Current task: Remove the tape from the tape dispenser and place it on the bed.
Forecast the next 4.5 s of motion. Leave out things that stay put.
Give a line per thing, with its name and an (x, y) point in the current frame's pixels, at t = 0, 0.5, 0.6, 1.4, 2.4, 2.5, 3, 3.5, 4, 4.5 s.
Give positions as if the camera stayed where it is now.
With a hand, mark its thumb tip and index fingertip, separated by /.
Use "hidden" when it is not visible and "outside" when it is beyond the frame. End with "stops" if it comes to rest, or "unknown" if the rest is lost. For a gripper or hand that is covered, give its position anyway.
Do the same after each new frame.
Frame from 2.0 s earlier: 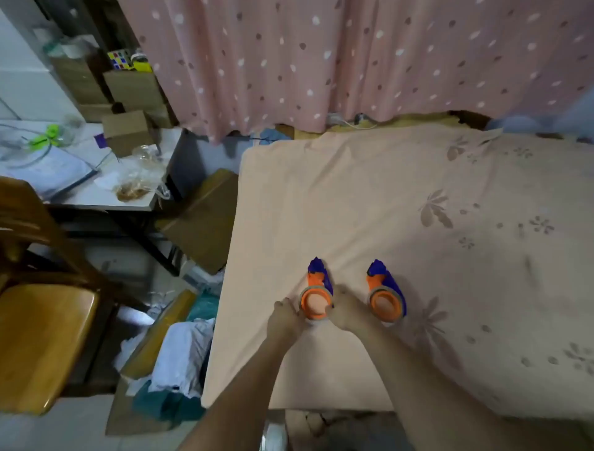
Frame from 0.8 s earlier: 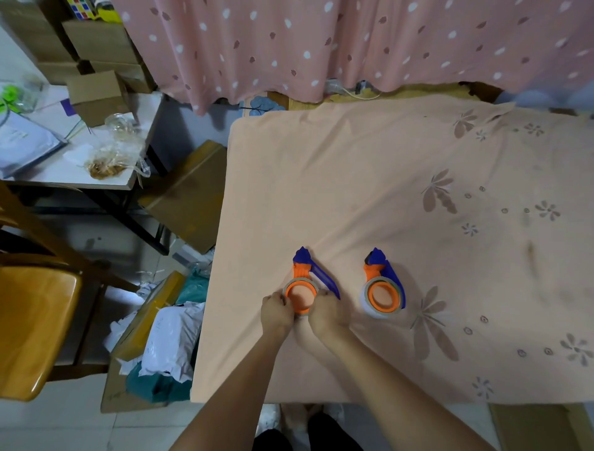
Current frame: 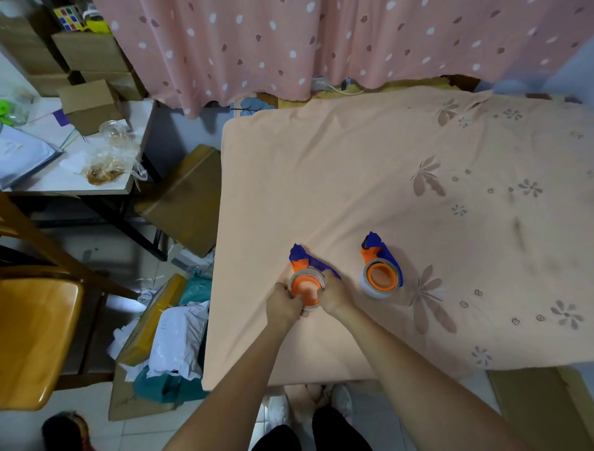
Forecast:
white tape roll with printed core: (307, 288) (313, 276) (330, 269) outside outside outside outside outside outside outside
left hand: (301, 299)/(294, 293) (304, 269)/(305, 279) (312, 259)/(316, 274) outside outside outside outside outside outside outside
right hand: (323, 290)/(321, 282) (328, 272)/(325, 259) (346, 263)/(339, 255) outside outside outside outside outside outside outside

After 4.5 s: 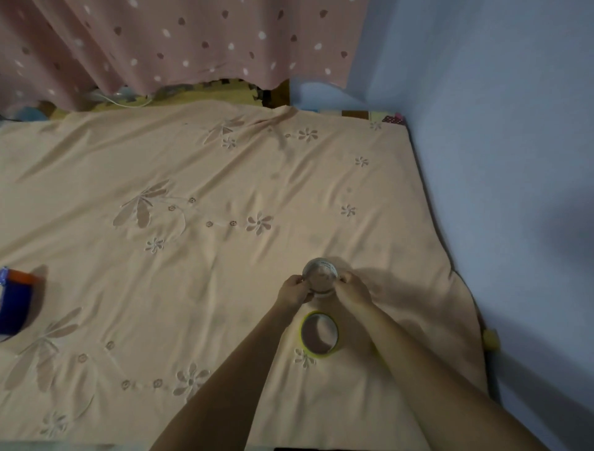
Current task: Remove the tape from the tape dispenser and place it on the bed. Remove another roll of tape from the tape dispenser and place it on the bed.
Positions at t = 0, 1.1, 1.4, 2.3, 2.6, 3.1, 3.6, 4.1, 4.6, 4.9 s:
yellow tape roll: (319, 334) (299, 327) (241, 341) outside outside outside outside outside outside outside
left hand: (314, 284)/(310, 286) (285, 342)/(280, 335) (213, 363)/(209, 359) outside outside outside outside outside outside outside
right hand: (333, 280)/(332, 281) (317, 327)/(319, 319) (254, 339)/(255, 333) outside outside outside outside outside outside outside

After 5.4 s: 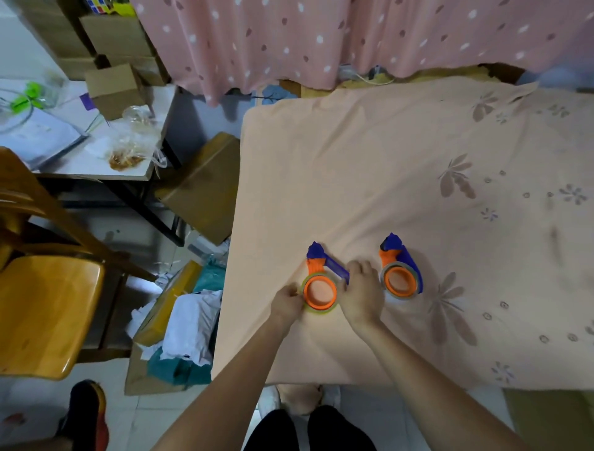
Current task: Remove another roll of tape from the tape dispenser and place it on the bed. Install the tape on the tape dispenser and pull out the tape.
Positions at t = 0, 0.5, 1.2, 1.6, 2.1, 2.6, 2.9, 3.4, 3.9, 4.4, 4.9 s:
orange and blue tape dispenser: (320, 278) (322, 280) (306, 258) (301, 249) (304, 242) (307, 241) (308, 243) (290, 240) (279, 248) (263, 251) (258, 251)
yellow tape roll: (320, 293) (321, 295) (300, 292) (295, 287) (301, 282) (308, 281) (310, 283) (305, 275) (293, 279) (286, 278) (317, 252)
left hand: (304, 298)/(297, 289) (309, 300)/(310, 294) (308, 282)/(317, 278) (296, 272)/(309, 265) (301, 268)/(313, 259) (315, 301)/(315, 262) (318, 302)/(315, 262) (309, 297)/(305, 279) (305, 301)/(301, 272) (276, 267)/(283, 257) (266, 261)/(268, 257)
right hand: (345, 279)/(348, 271) (334, 292)/(344, 278) (309, 273)/(304, 269) (297, 274)/(294, 256) (299, 264)/(297, 245) (309, 254)/(294, 253) (307, 264)/(303, 257) (314, 266)/(324, 287) (313, 296)/(308, 302) (316, 286)/(314, 296) (351, 261)/(351, 273)

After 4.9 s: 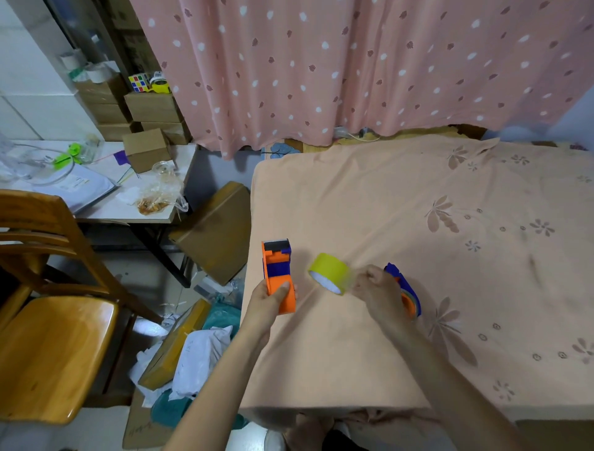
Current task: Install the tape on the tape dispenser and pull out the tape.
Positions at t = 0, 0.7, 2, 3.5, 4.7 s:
orange and blue tape dispenser: (278, 276) (317, 268) (321, 271) (329, 282) (306, 299)
yellow tape roll: (329, 273) (332, 297) (324, 299) (319, 311) (281, 323)
left hand: (287, 283)/(289, 279) (320, 284)/(318, 270) (333, 296)/(334, 286) (328, 303)/(329, 306) (276, 292)/(283, 322)
right hand: (358, 279)/(359, 290) (346, 272)/(355, 277) (336, 265)/(346, 271) (341, 230)/(354, 237) (394, 201)/(399, 211)

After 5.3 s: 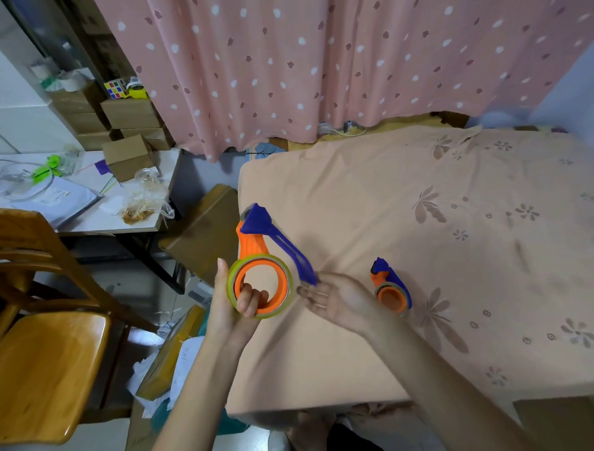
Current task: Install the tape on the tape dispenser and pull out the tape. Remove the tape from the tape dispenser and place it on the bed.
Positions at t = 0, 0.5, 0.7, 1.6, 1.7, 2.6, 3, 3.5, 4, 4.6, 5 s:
orange and blue tape dispenser: (264, 259) (268, 262) (275, 263) (304, 275) (318, 275) (447, 272) (438, 273) stops
orange and blue tape dispenser: (389, 285) (389, 285) (389, 285) (389, 285) (389, 285) (389, 285) (389, 285) (389, 285) (392, 286) (383, 289) (342, 303)
gray tape roll with green core: (392, 299) (392, 299) (392, 299) (392, 299) (392, 299) (392, 299) (392, 299) (392, 299) (393, 300) (383, 303) (343, 317)
yellow tape roll: (260, 285) (267, 283) (274, 283) (304, 295) (319, 293) (451, 285) (441, 285) stops
left hand: (222, 260)/(251, 292) (237, 265)/(251, 289) (246, 267)/(259, 289) (297, 282)/(296, 296) (312, 283)/(302, 294) (443, 282)/(437, 286) (434, 284)/(429, 284) (445, 292)/(432, 288) (395, 294)/(389, 291) (376, 308)/(368, 301) (337, 325)/(329, 317)
right hand: (308, 279)/(305, 280) (300, 284)/(301, 278) (308, 287)/(304, 283) (320, 293)/(330, 308) (334, 290)/(346, 303) (469, 283)/(472, 296) (456, 281)/(459, 293) (458, 294)/(459, 309) (431, 296)/(428, 298) (404, 301)/(397, 286) (367, 315)/(357, 299)

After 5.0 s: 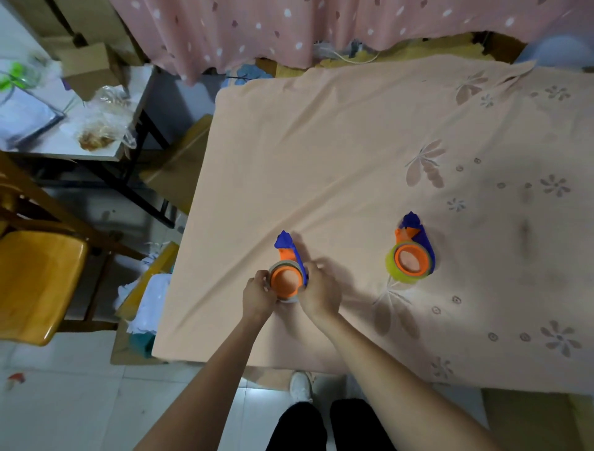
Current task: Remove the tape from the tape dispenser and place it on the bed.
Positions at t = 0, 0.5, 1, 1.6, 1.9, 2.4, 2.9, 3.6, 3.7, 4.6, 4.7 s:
gray tape roll with green core: (287, 281) (286, 279) (286, 279) (295, 263) (360, 252) outside outside outside outside outside outside
left hand: (272, 289)/(272, 279) (268, 286)/(269, 275) (264, 281)/(263, 279) (276, 255)/(279, 261) (340, 238)/(341, 246) outside outside outside outside outside outside
right hand: (309, 283)/(305, 265) (319, 264)/(313, 249) (298, 282)/(306, 273) (308, 261)/(317, 256) (386, 255)/(391, 257) outside outside outside outside outside outside

